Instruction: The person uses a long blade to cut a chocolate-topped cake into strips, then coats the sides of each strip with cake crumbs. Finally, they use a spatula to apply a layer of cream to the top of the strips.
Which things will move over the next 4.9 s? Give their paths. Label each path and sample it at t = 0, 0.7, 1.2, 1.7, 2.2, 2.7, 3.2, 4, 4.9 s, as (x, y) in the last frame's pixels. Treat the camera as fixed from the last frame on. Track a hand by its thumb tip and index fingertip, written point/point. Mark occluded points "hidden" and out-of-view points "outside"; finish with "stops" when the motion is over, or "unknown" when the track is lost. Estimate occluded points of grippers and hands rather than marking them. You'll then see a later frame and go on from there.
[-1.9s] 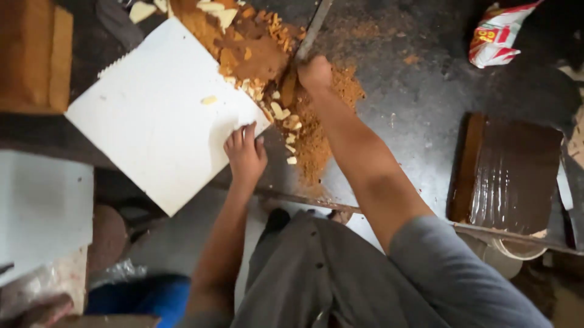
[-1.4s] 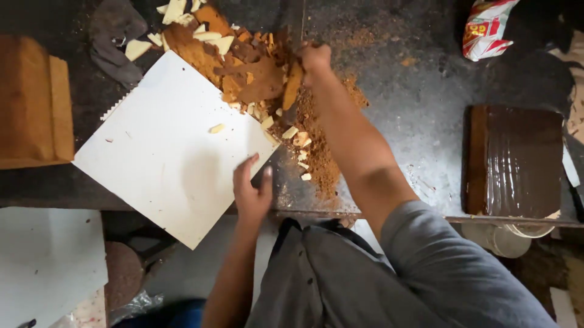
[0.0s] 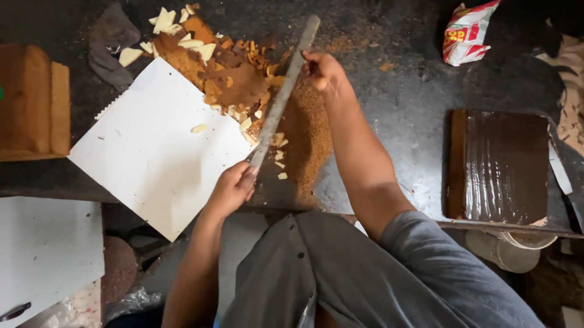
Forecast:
long metal blade: (285, 93) (285, 131) (526, 228) outside outside outside outside outside outside
chocolate-topped cake: (499, 167) (499, 167) (499, 167) (499, 167) (499, 167) (499, 167) (471, 253) (460, 224) (446, 226)
left hand: (257, 168)/(254, 177) (236, 189)/(236, 198) (375, 237)/(373, 246) (443, 317)/(426, 320) outside (425, 284)/(414, 269) (418, 296)/(411, 277) (406, 256)/(406, 245) (423, 303)/(432, 293)
right hand: (300, 44)/(299, 49) (319, 99)/(320, 98) (410, 214)/(408, 214) outside outside (571, 283)/(568, 273) (566, 276)/(565, 268) (535, 291)/(535, 288) (563, 291)/(568, 283)

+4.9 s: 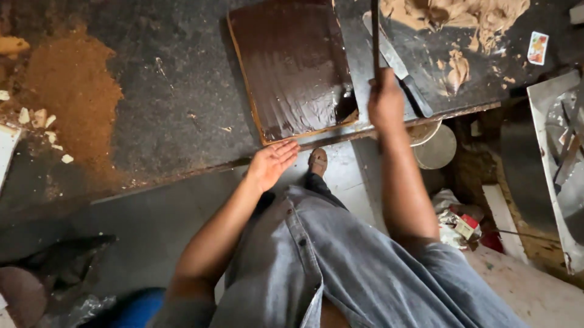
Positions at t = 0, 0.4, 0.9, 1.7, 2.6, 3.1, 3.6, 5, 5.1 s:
long metal blade: (376, 50) (371, 62) (346, 54) (286, 27) (296, 54) (303, 105) (318, 171) (247, 52) (247, 51)
left hand: (279, 153)/(291, 142) (287, 159)/(295, 145) (302, 152)/(316, 138) (288, 157)/(306, 140) (295, 150)/(307, 136) (291, 153)/(307, 137) (291, 160)/(307, 146) (249, 139)/(226, 105) (249, 138)/(226, 104)
right hand: (375, 84)/(376, 75) (365, 97)/(368, 95) (349, 82)/(348, 66) (289, 53)/(291, 26) (305, 95)/(305, 66) (313, 154)/(317, 130) (334, 222)/(334, 197) (253, 82)/(257, 63) (253, 82)/(257, 62)

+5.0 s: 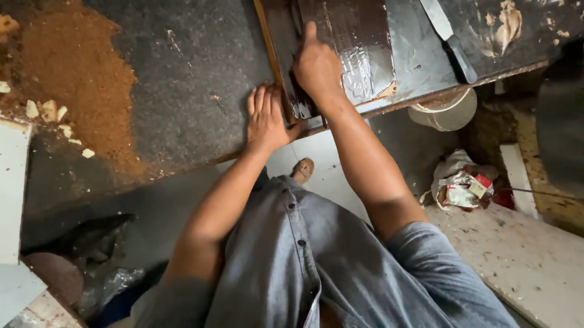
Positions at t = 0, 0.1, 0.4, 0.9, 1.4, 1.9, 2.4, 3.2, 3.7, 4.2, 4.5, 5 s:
long metal blade: (299, 18) (299, 16) (297, 15) (296, 15) (297, 15) (304, 56) (317, 109) (315, 148) (417, 97) (375, 4) stops
left hand: (302, 121)/(278, 85) (302, 121)/(278, 84) (303, 120)/(277, 82) (303, 119)/(277, 81) (301, 119)/(278, 83) (298, 119)/(276, 85) (296, 117)/(274, 85) (296, 121)/(272, 85) (287, 64)/(278, 49) (383, 134)/(389, 118) stops
right hand: (306, 55)/(311, 30) (306, 55)/(311, 29) (305, 56)/(308, 32) (306, 53)/(309, 29) (308, 55)/(312, 27) (314, 98)/(319, 83) (335, 151)/(335, 139) (327, 190)/(331, 181) (404, 162)/(417, 150) (376, 43)/(389, 5) (377, 38)/(390, 0) (379, 30)/(386, 5)

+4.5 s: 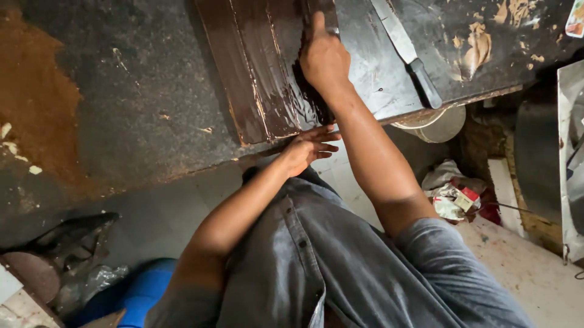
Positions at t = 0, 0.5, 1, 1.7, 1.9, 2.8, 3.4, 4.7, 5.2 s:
long metal blade: (308, 13) (306, 13) (305, 12) (319, 52) (320, 73) (338, 124) (418, 93) hidden hidden
left hand: (325, 145)/(334, 128) (325, 144)/(333, 125) (325, 143)/(335, 124) (321, 137)/(329, 122) (318, 135)/(328, 119) (307, 152)/(320, 142) (322, 138)/(334, 120) outside unknown
right hand: (312, 49)/(322, 12) (312, 41)/(317, 17) (311, 37)/(317, 12) (327, 93)/(332, 78) (323, 126)/(334, 108) (340, 156)/(346, 152) (400, 158)/(409, 158) unknown

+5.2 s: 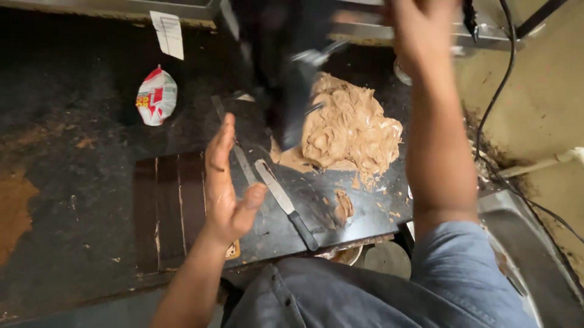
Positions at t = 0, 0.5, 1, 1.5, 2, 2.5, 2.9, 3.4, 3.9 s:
black microwave door: (281, 64) (123, 90) (123, 90) (123, 90) hidden hidden hidden hidden hidden
tub of melted chocolate: hidden hidden (348, 9) (351, 226) (356, 273) (373, 311) (375, 324) outside (329, 301)
left hand: (261, 185)/(226, 127) (208, 222)/(127, 196) (285, 251)/(274, 218) (305, 220)/(320, 220) (311, 255)/(322, 250) (336, 300)/(340, 282) (337, 326)/(335, 303) outside/(311, 320) outside/(293, 308)

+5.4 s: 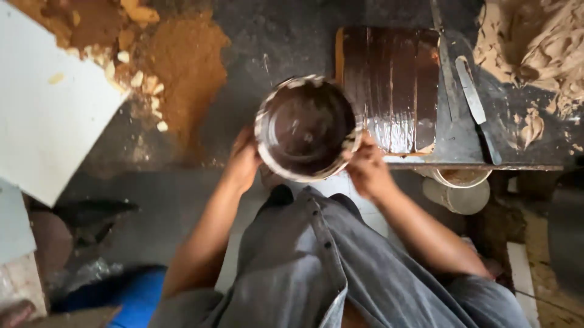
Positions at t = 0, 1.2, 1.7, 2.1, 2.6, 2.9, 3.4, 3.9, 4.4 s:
chocolate-topped cake: (388, 91) (388, 91) (388, 91) (388, 91) (388, 91) (388, 91) (388, 91) (430, 132) (438, 83)
tub of melted chocolate: (308, 129) (286, 15) (286, 15) (286, 15) (286, 15) (286, 15) (275, 7) outside outside
left hand: (256, 126)/(260, 114) (552, 37)/outside outside unknown
right hand: (347, 151)/(352, 131) (416, 127)/(437, 105) outside outside (493, 145)/(495, 128) (476, 142)/(497, 129) (471, 210)/(476, 207) (495, 196)/(467, 189) (467, 159)/(466, 161)

